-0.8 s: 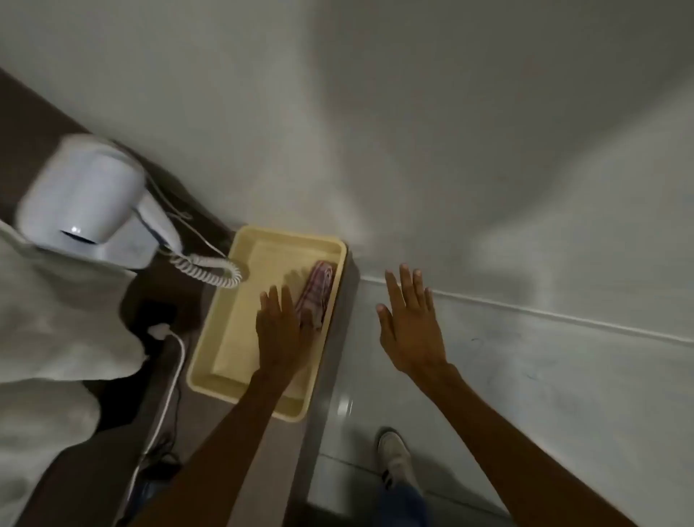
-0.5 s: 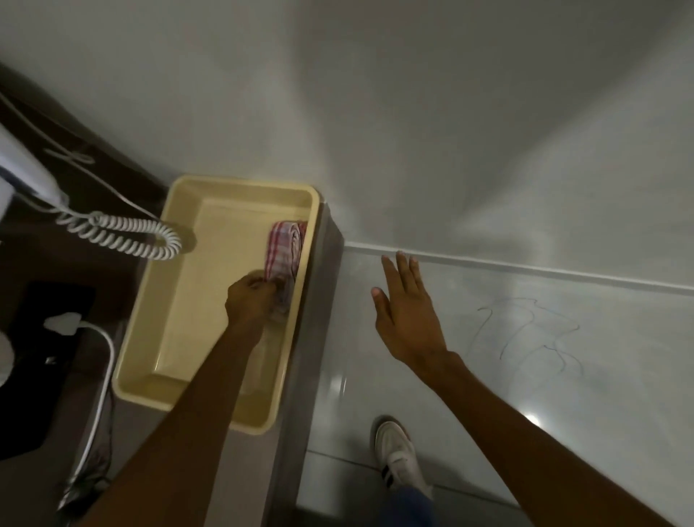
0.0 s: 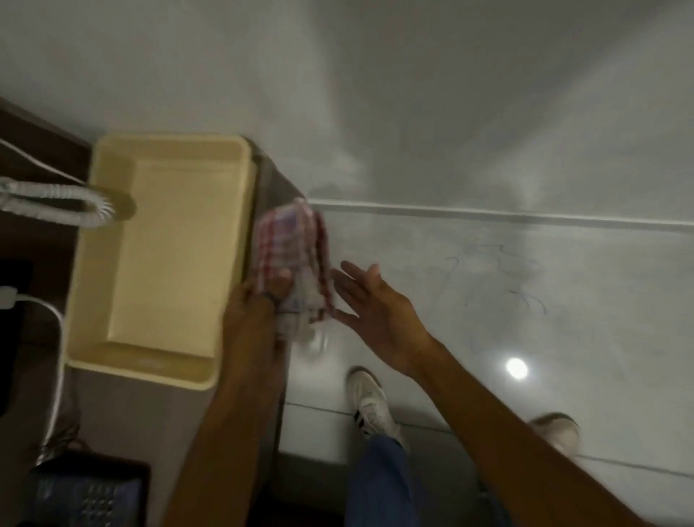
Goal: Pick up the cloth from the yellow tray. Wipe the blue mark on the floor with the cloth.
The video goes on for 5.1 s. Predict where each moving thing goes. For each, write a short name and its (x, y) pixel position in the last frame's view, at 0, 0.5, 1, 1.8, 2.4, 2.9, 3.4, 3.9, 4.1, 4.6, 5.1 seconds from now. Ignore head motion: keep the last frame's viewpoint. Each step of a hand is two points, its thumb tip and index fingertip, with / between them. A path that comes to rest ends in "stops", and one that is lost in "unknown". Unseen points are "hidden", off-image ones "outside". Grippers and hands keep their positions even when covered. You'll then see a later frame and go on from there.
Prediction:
red and white checkered cloth: (293, 266) (505, 372) (480, 377) (521, 327) (483, 361) (514, 265) (493, 273) (487, 323) (512, 264) (445, 342) (440, 311)
left hand: (285, 279)/(283, 275) (418, 350)/(399, 334) (396, 316)/(383, 299) stops
right hand: (366, 269)/(339, 270) (498, 374)/(512, 344) (464, 397)/(449, 378) (506, 346)/(489, 332) (478, 387)/(459, 379) (490, 255)/(498, 236) (470, 280)/(466, 260) (476, 343)/(458, 331) (484, 261)/(487, 241) (436, 366)/(419, 353) (417, 322)/(410, 301)

